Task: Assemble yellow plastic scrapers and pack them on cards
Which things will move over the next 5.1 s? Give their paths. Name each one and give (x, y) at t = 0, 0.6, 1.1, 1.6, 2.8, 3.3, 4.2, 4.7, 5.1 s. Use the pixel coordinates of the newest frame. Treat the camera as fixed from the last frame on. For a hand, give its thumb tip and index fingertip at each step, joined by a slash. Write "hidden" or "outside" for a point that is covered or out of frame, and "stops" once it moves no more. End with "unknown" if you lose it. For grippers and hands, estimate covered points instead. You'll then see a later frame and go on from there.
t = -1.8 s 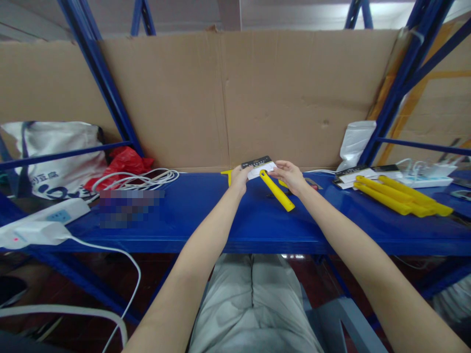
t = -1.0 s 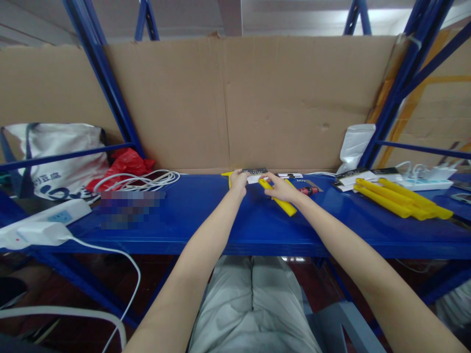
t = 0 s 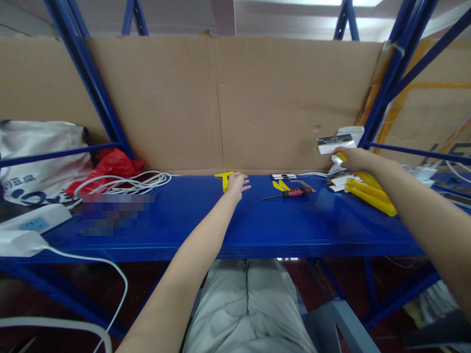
yellow scraper with black-and-white card: (344, 158) (366, 180) (372, 184) stops
yellow T-shaped scraper handle: (224, 180) (224, 180) (224, 180) (224, 180) (229, 159) (228, 159) (242, 177) (254, 188) (255, 194)
red and black screwdriver: (293, 193) (293, 193) (293, 193) (293, 193) (293, 193) (293, 193) (293, 196) (313, 198) (319, 200)
left hand: (246, 175)/(242, 171) (249, 176)/(246, 174) (249, 189)/(248, 183) (236, 184)/(230, 180) (232, 163)/(222, 158) (233, 161)/(230, 161) (245, 163)/(245, 166) (262, 186)/(258, 186) (266, 194)/(261, 193)
right hand: (342, 166)/(332, 157) (363, 183)/(358, 180) (329, 162)/(327, 162) (297, 172)/(293, 171) (296, 173)/(290, 172) (292, 183)/(290, 186) (281, 191)/(286, 195) (303, 193)/(307, 194) (299, 182)/(311, 182)

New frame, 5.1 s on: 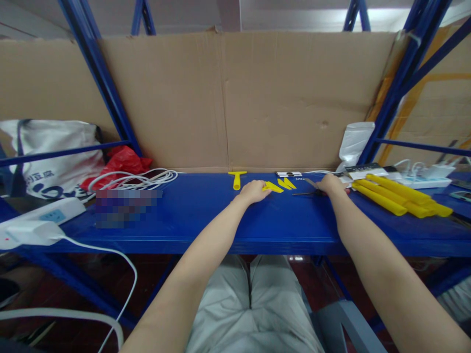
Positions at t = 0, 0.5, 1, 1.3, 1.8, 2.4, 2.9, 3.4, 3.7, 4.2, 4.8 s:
thin metal scraper blade: (312, 183) (312, 183) (313, 175) (284, 175) (275, 177) (273, 179) (274, 180) (284, 186) (285, 186) (277, 189) (276, 195)
left hand: (270, 191)/(265, 190) (271, 190)/(265, 190) (270, 190)/(265, 190) (270, 189)/(264, 189) (268, 186)/(263, 185) (268, 185)/(263, 185) (269, 188)/(272, 178) (275, 190)/(281, 184) (277, 190)/(282, 183) (270, 193)/(274, 188) (270, 195)/(272, 195)
right hand: (304, 179)/(317, 180) (307, 182)/(320, 183) (312, 177)/(314, 179) (292, 177)/(290, 179) (279, 181)/(282, 184) (277, 183)/(279, 186) (276, 185)/(280, 187) (278, 180)/(278, 182) (278, 179)/(280, 181) (286, 185)/(285, 188) (281, 187)/(282, 188)

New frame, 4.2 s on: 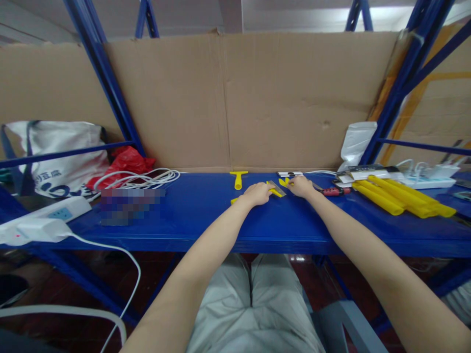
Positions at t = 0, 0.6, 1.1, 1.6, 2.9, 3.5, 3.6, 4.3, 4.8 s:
small yellow plastic clamp plate: (283, 183) (281, 185) (280, 183) (286, 171) (279, 193) (279, 195) (279, 195) (280, 193) (283, 185)
right hand: (287, 185)/(287, 188) (282, 187)/(283, 188) (286, 186)/(285, 187) (288, 171)/(289, 173) (273, 185)/(284, 191) (274, 190)/(280, 192) (275, 190)/(279, 192) (274, 189)/(281, 188) (279, 184)/(281, 182)

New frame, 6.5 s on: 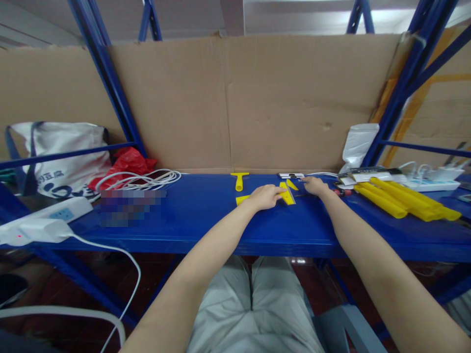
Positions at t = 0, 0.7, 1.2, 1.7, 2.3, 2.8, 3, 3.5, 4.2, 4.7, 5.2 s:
right hand: (305, 184)/(300, 178) (302, 184)/(298, 178) (301, 183)/(297, 181) (301, 182)/(297, 183) (303, 186)/(301, 185) (302, 183)/(299, 184) (296, 178)/(293, 181) (284, 177)/(281, 179) stops

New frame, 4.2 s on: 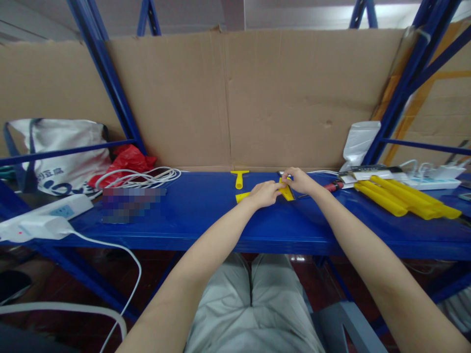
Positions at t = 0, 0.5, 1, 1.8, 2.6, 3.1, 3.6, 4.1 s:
small yellow plastic clamp plate: (286, 190) (286, 190) (286, 191) (285, 192) (284, 182) (282, 183) (279, 185) (276, 189)
left hand: (281, 192)/(286, 186) (281, 192)/(285, 186) (281, 192)/(286, 186) (280, 193)/(286, 187) (276, 187)/(278, 181) (274, 189)/(278, 177) (270, 190)/(275, 179) (268, 193)/(272, 188)
right hand: (284, 179)/(282, 182) (284, 179)/(282, 180) (284, 178)/(282, 178) (286, 180)/(284, 181) (277, 180)/(280, 185) (276, 181)/(279, 184) (275, 181)/(275, 185) (308, 180)/(303, 178)

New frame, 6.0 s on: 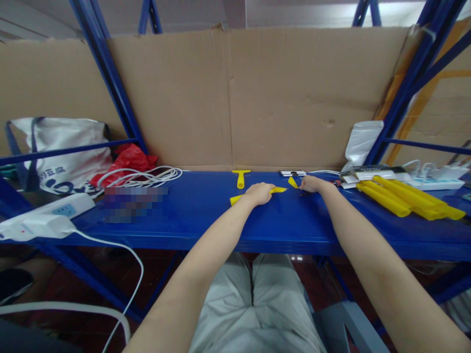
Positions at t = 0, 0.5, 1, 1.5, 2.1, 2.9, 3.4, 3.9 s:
yellow T-shaped scraper handle: (258, 194) (258, 194) (258, 194) (251, 172) (254, 192) stops
small yellow plastic clamp plate: (278, 189) (279, 190) (278, 190) (261, 161) (259, 173) (265, 177) (264, 176) (263, 174)
left hand: (270, 193)/(275, 187) (270, 193)/(276, 187) (270, 193)/(276, 187) (262, 166)/(264, 160) (263, 179)/(263, 178) (270, 185)/(269, 183) stops
right hand: (300, 187)/(302, 191) (301, 187)/(300, 191) (299, 186)/(296, 187) (299, 183)/(295, 185) (286, 181)/(286, 182) (274, 181)/(275, 180) (274, 180)/(273, 181) (273, 178)/(272, 174)

